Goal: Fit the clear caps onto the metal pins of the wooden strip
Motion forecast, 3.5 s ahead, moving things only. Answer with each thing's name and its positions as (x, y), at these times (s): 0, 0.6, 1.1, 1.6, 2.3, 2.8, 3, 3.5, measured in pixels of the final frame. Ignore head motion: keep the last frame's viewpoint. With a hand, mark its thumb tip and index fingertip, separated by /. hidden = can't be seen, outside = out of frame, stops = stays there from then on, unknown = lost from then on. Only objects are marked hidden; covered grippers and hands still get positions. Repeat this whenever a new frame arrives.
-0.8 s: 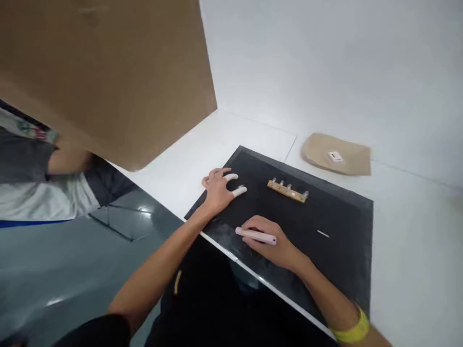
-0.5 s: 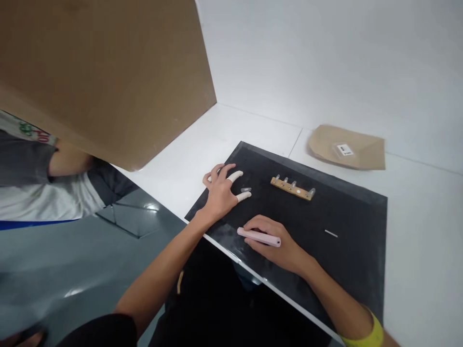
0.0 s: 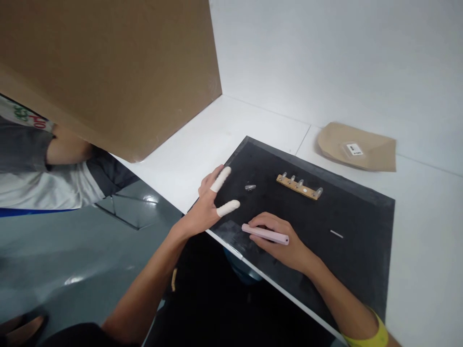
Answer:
pink pen-shaped tool: (265, 234) (285, 224) (299, 246) (360, 325) (303, 329) (294, 315) (292, 316) (306, 307)
left hand: (237, 202)/(231, 169) (273, 320)/(265, 237) (237, 291)/(279, 260) (231, 196)/(235, 181) (251, 188)/(249, 177) (250, 189)/(251, 185) (251, 189)/(252, 186) (251, 190)/(248, 188)
right hand: (252, 236)/(248, 230) (264, 216)/(267, 209) (283, 232)/(290, 224) (337, 291)/(348, 289) (284, 308)/(289, 289) (275, 293)/(282, 284) (269, 294)/(278, 288) (279, 287)/(284, 279)

